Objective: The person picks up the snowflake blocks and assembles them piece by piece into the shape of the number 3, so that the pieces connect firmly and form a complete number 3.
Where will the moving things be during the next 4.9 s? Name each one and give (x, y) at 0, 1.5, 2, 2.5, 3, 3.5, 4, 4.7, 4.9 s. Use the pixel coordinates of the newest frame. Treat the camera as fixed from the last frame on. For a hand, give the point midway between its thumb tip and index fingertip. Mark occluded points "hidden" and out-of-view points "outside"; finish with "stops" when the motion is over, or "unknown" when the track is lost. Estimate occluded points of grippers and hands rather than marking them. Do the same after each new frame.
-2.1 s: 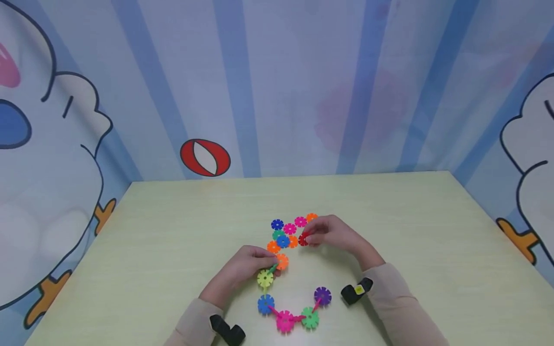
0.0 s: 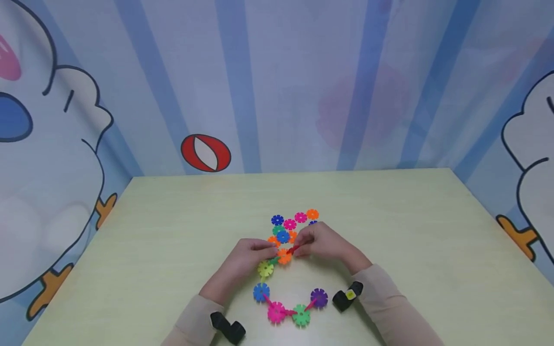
multicolored snowflake block chain: (261, 292) (249, 271) (246, 260) (246, 250) (247, 250) (247, 250) (247, 250) (260, 243) (258, 243)
red snowflake block: (293, 250) (299, 270) (294, 275) (287, 277) (287, 277) (287, 277) (287, 277) (281, 287) (280, 286)
dark blue snowflake block: (313, 223) (313, 223) (313, 223) (314, 224) (317, 229) (301, 243) (292, 258) (291, 267) (292, 266)
left hand: (278, 243) (250, 263) (246, 253) (247, 242) (250, 231) (269, 254) (275, 263) stops
right hand: (292, 247) (299, 268) (310, 229) (311, 221) (313, 224) (298, 237) (291, 251) (290, 260) (290, 260)

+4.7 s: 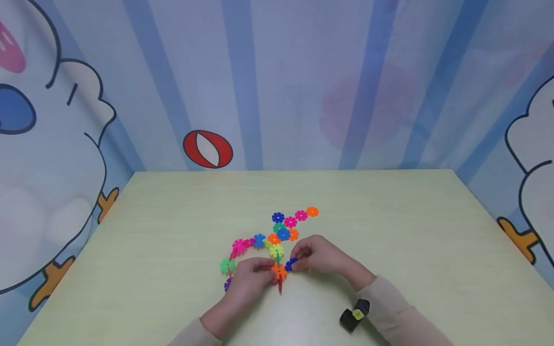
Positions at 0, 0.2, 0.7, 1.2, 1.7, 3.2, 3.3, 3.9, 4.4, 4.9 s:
right hand: (289, 257) (290, 258) (288, 259) (287, 252) (285, 254) (281, 257) (281, 257) (283, 255) (291, 229) (291, 230)

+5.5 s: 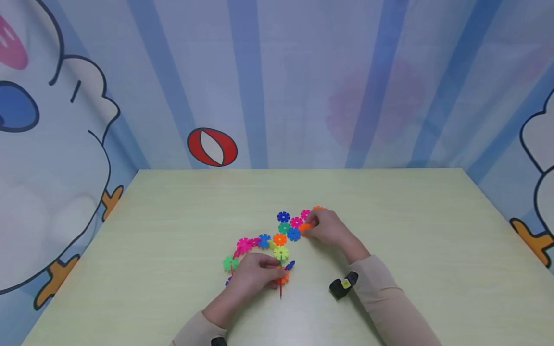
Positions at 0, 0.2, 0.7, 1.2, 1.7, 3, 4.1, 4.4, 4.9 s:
red snowflake block: (280, 290) (280, 291) (281, 290) (280, 292) (279, 292) (279, 290) (268, 288) stops
orange snowflake block: (305, 228) (307, 229) (301, 253) (298, 258) (297, 260) (295, 261) (289, 262) stops
light blue snowflake block: (293, 235) (293, 235) (293, 235) (293, 235) (293, 235) (293, 235) (304, 245) (305, 253) (301, 255)
right hand: (303, 225) (304, 223) (299, 242) (297, 247) (295, 248) (296, 238) (302, 237) (301, 243) (301, 246)

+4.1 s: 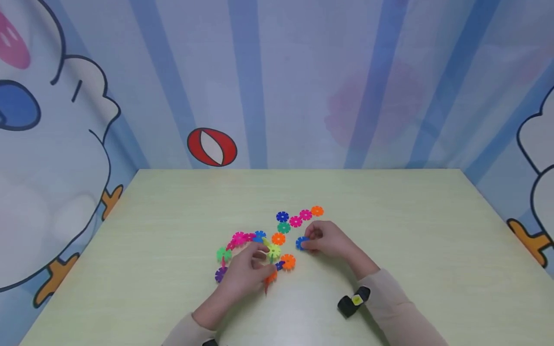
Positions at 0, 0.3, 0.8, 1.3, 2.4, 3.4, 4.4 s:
multicolored snowflake block chain: (260, 236) (259, 238) (259, 237) (258, 238) (260, 238) (248, 236) (248, 234)
dark blue snowflake block: (280, 265) (278, 265) (279, 264) (278, 262) (279, 263) (269, 261) (270, 260)
orange snowflake block: (287, 261) (288, 262) (287, 261) (286, 260) (285, 261) (276, 258) (277, 257)
light blue snowflake block: (302, 243) (303, 251) (299, 254) (298, 256) (296, 258) (288, 257) (289, 259)
orange snowflake block: (279, 239) (279, 239) (279, 239) (279, 239) (279, 239) (279, 239) (295, 243)
left hand: (273, 255) (278, 258) (280, 260) (280, 260) (279, 264) (270, 259) (278, 248)
right hand: (301, 236) (300, 242) (299, 246) (300, 250) (296, 253) (285, 234) (293, 238)

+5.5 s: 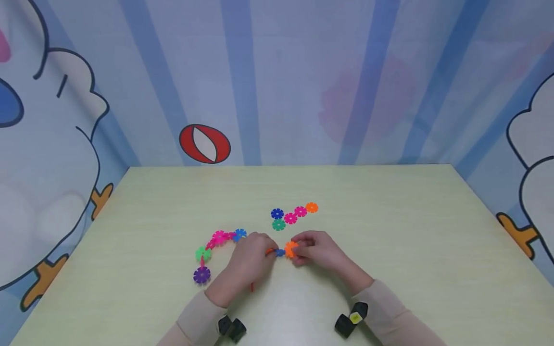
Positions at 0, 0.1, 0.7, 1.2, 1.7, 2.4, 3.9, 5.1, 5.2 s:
multicolored snowflake block chain: (240, 235) (239, 235) (236, 237) (236, 239) (234, 238) (233, 238) (228, 235) stops
light blue snowflake block: (280, 253) (278, 252) (278, 251) (278, 252) (276, 250) (276, 250) (269, 244) stops
orange snowflake block: (291, 250) (290, 250) (287, 250) (286, 250) (285, 248) (284, 248) (279, 244) stops
teal green snowflake block: (279, 225) (279, 225) (279, 225) (279, 225) (279, 225) (279, 225) (286, 225) (289, 243) (289, 243)
right hand: (291, 240) (290, 240) (287, 240) (286, 239) (285, 239) (285, 238) (285, 221) (289, 240) (289, 240)

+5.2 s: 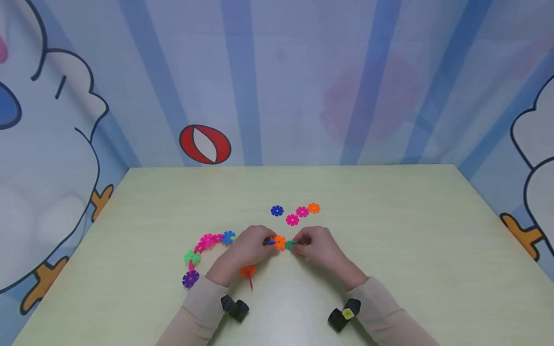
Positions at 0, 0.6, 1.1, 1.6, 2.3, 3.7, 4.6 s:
multicolored snowflake block chain: (229, 237) (227, 239) (227, 238) (226, 238) (222, 240) (217, 243) (216, 244)
orange snowflake block: (280, 242) (279, 241) (278, 242) (278, 242) (272, 235) (268, 229) hidden
teal green snowflake block: (290, 244) (288, 243) (288, 244) (286, 244) (282, 237) stops
pink snowflake block: (293, 220) (293, 220) (293, 220) (293, 220) (292, 219) (290, 233) (288, 235)
left hand: (278, 239) (278, 240) (277, 240) (277, 241) (271, 233) (276, 227) (275, 228)
right hand: (290, 242) (288, 242) (287, 242) (286, 242) (289, 217) (290, 224) (288, 226)

